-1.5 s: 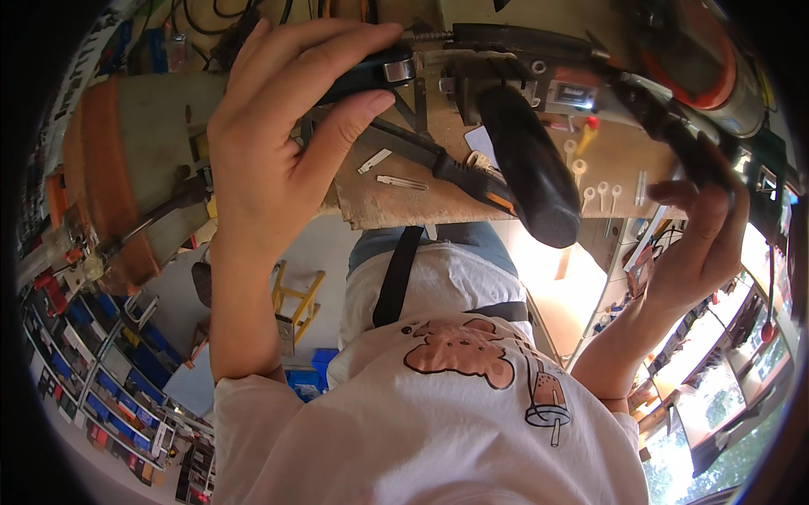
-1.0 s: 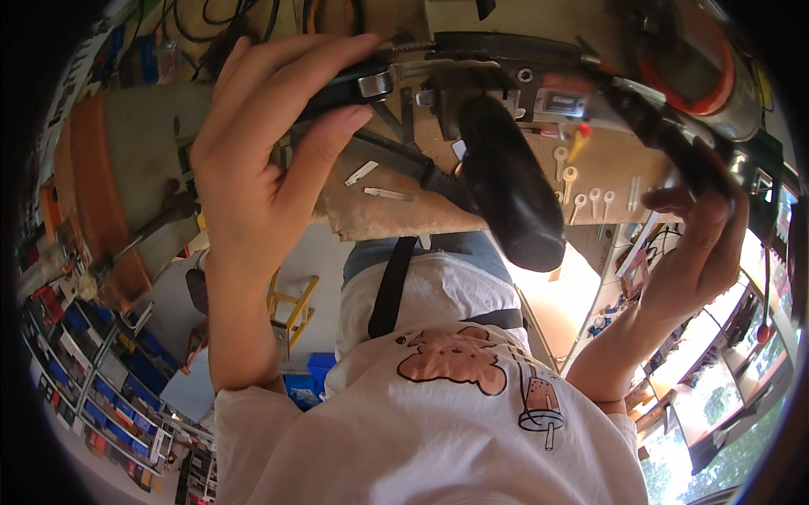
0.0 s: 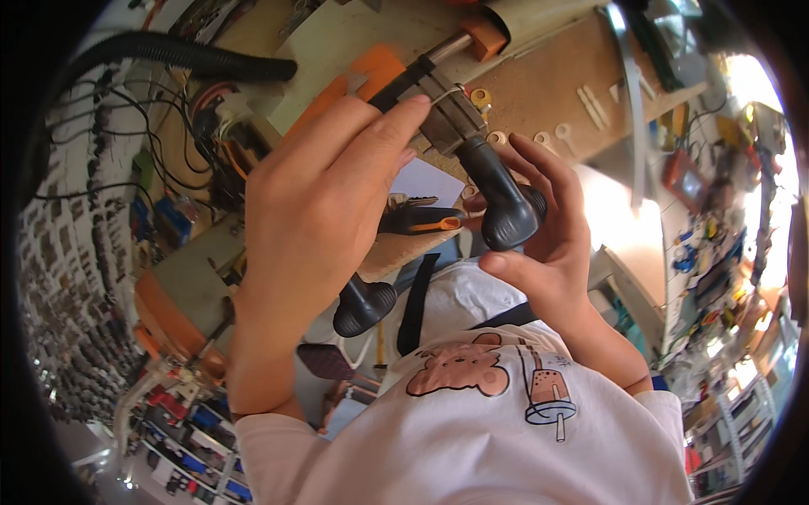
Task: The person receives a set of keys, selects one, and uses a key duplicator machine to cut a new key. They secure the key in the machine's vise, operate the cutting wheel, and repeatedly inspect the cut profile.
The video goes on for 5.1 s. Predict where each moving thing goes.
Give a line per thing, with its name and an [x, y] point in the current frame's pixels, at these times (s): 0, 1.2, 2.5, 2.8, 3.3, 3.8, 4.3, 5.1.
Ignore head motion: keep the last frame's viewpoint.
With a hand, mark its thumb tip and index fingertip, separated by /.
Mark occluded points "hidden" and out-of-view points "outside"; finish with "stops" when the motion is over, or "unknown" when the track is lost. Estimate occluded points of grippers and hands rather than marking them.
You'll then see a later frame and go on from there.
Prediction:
key machine carriage with vises: [379, 120] [375, 126] [377, 123] [380, 122] [378, 123] [377, 121] [371, 136] [311, 162]
black T-shaped vise handle: [508, 208] [491, 197] [505, 205] [505, 205] [501, 210] [511, 203] [501, 217] [423, 184]
silver key blank: [442, 96] [437, 89] [441, 92] [438, 95] [436, 95] [432, 94] [422, 110] [381, 90]
left hand: [383, 149]/[413, 106] [376, 138]/[416, 92] [385, 140]/[422, 95] [389, 131]/[419, 94] [383, 145]/[423, 96] [385, 136]/[420, 88] [385, 139]/[390, 80] [223, 227]/[232, 192]
right hand: [483, 257]/[502, 150] [481, 226]/[506, 178] [467, 93]/[458, 80] [515, 102]/[489, 73] [538, 195]/[506, 160] [511, 211]/[524, 141] [530, 178]/[503, 101] [443, 156]/[487, 103]

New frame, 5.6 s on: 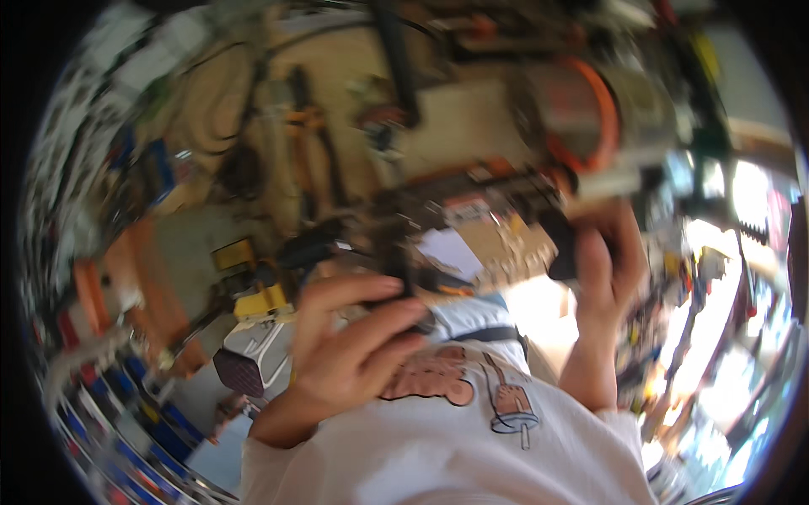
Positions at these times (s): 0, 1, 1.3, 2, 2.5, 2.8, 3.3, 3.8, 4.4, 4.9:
key machine carriage with vises: [445, 212] [437, 235] [445, 235] [422, 236] [431, 232] [434, 236] [446, 233] [445, 223] [419, 222] [433, 223]
black T-shaped vise handle: [566, 250] [614, 239] stops
black T-shaped vise handle: [394, 290] [389, 305] [343, 356] [400, 327] [353, 316] [401, 282] [369, 284] [359, 331] [407, 321] [393, 315]
left hand: [425, 344]/[407, 300] [407, 343]/[331, 291] [390, 383]/[299, 311] [415, 377]/[314, 263] [388, 364]/[295, 232] [401, 338]/[316, 226] [400, 326]/[320, 227] [388, 366]/[318, 254] [414, 363]/[332, 252] [405, 365]/[322, 255]
right hand: [590, 230]/[592, 217] [675, 208]/[669, 189] [674, 194]/[669, 172] [670, 200]/[663, 182] [690, 223]/[688, 198] [508, 269]/[502, 256] [485, 252]/[486, 244] [483, 254]/[487, 252] [489, 253]/[488, 257] [528, 263]/[521, 254]

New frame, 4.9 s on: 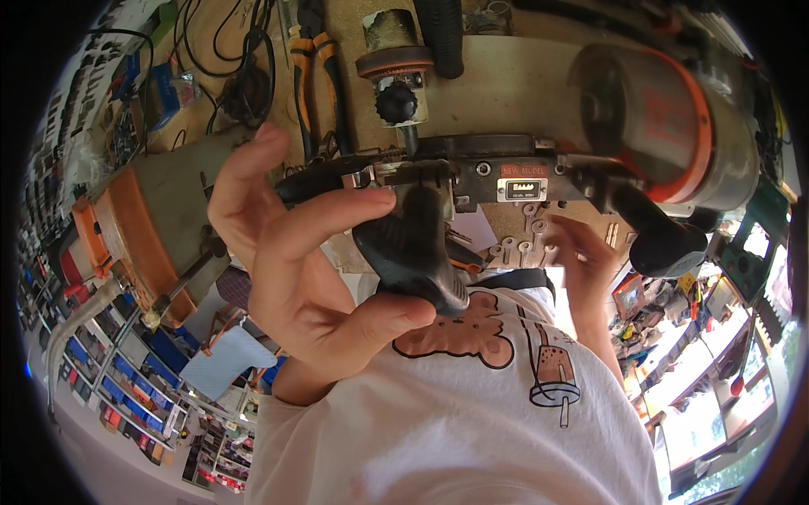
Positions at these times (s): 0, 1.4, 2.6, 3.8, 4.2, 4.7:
key machine carriage with vises: [499, 178] hidden [472, 162] [467, 163] stops
black T-shaped vise handle: [412, 255] hidden [397, 248] stops
right hand: [564, 231]/[559, 220] [723, 225]/[705, 197] [722, 229]/[703, 199] [725, 224]/[705, 198] stops

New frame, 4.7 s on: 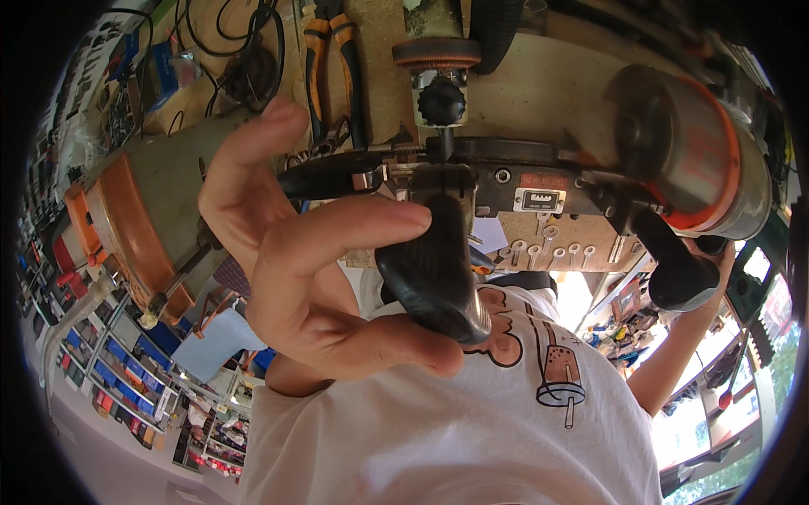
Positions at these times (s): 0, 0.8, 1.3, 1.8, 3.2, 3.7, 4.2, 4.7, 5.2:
key machine carriage with vises: [518, 188] [514, 184] [509, 182] [506, 180] [504, 179] [504, 174] [521, 180] [518, 180] [512, 178]
black T-shaped vise handle: [434, 275] [421, 277] [414, 274] [411, 271] [403, 268] [396, 266] [377, 276] [374, 278] [364, 275]
left hand: [446, 388]/[378, 204] [440, 387]/[369, 196] [435, 381]/[362, 198] [384, 363]/[356, 195] [370, 365]/[342, 183] [390, 369]/[343, 174] [369, 386]/[302, 188] [374, 386]/[302, 190] [357, 387]/[292, 192]
right hand: [729, 239]/[715, 214] [728, 238]/[713, 215] [726, 250]/[711, 218] [727, 234]/[712, 216] [728, 228]/[710, 213] [730, 223]/[711, 211] [727, 247]/[713, 211] [730, 227]/[710, 209] [724, 210]/[710, 205]

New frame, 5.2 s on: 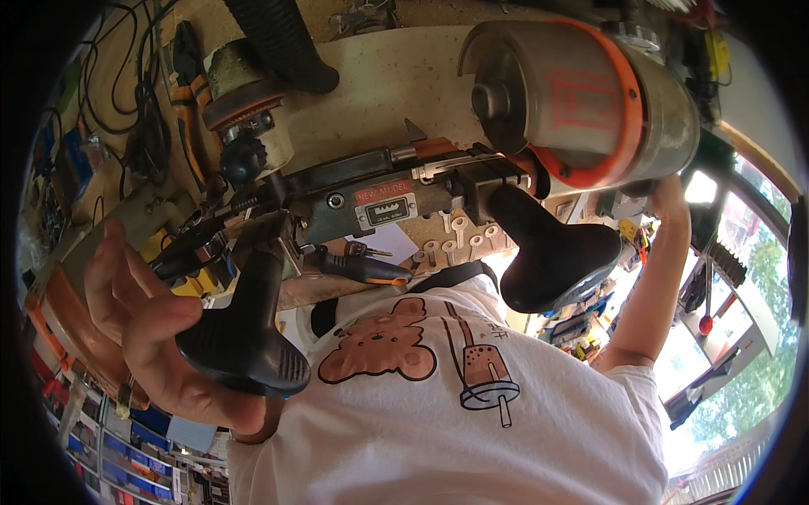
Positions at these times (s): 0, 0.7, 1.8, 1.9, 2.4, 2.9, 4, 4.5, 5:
key machine carriage with vises: [359, 206] [384, 211] [397, 198] [401, 192] [387, 198] [386, 198] [378, 200] [374, 201] [370, 203]
black T-shaped vise handle: [244, 345] [267, 355] [265, 336] [270, 331] [262, 339] [258, 340] [251, 345] [244, 344] [242, 346]
left hand: [271, 440]/[170, 288] [286, 421]/[179, 293] [289, 435]/[176, 253] [288, 440]/[179, 250] [264, 464]/[180, 273] [266, 448]/[180, 273] [264, 450]/[167, 279] [263, 445]/[166, 277] [250, 449]/[168, 278]
right hand: [648, 146]/[633, 144] [648, 160]/[650, 146] [653, 159]/[628, 148] [672, 172]/[640, 147] [651, 161]/[633, 150] [653, 158]/[626, 149] [668, 185]/[638, 152] [662, 169]/[630, 149] [656, 163]/[627, 156]

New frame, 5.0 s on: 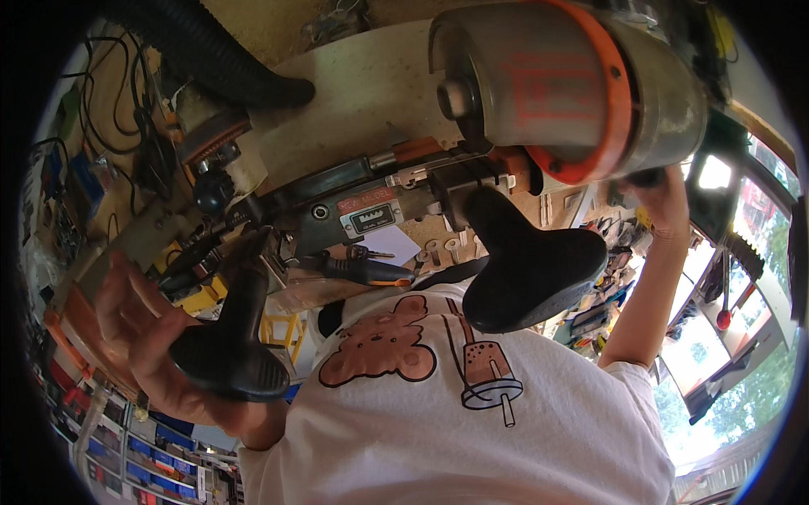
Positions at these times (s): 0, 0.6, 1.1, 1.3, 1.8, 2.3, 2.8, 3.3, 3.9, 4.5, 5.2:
key machine carriage with vises: [345, 215] [342, 217] [338, 217] [337, 219] [340, 218] [348, 218] [367, 218] [371, 212] [369, 205] stops
black T-shaped vise handle: [230, 355] [232, 354] [227, 349] [226, 352] [231, 356] [246, 360] [256, 357] [253, 354] [247, 345] [248, 350] [247, 354]
left hand: [235, 446]/[166, 296] [242, 449]/[174, 301] [243, 430]/[172, 294] [248, 424]/[164, 299] [228, 441]/[179, 304] [277, 430]/[179, 315] [276, 433]/[184, 294] [264, 430]/[179, 292] [275, 438]/[175, 289] [255, 449]/[181, 292] [265, 445]/[173, 301]
right hand: [667, 149]/[636, 142] [669, 133]/[647, 126] [669, 147]/[639, 135] [669, 143]/[642, 131] [669, 159]/[655, 139] [663, 185]/[660, 158] [680, 159]/[680, 132] [637, 150]/[639, 133] [670, 146]/[642, 132] [674, 146]/[647, 129] [669, 153]/[639, 135]

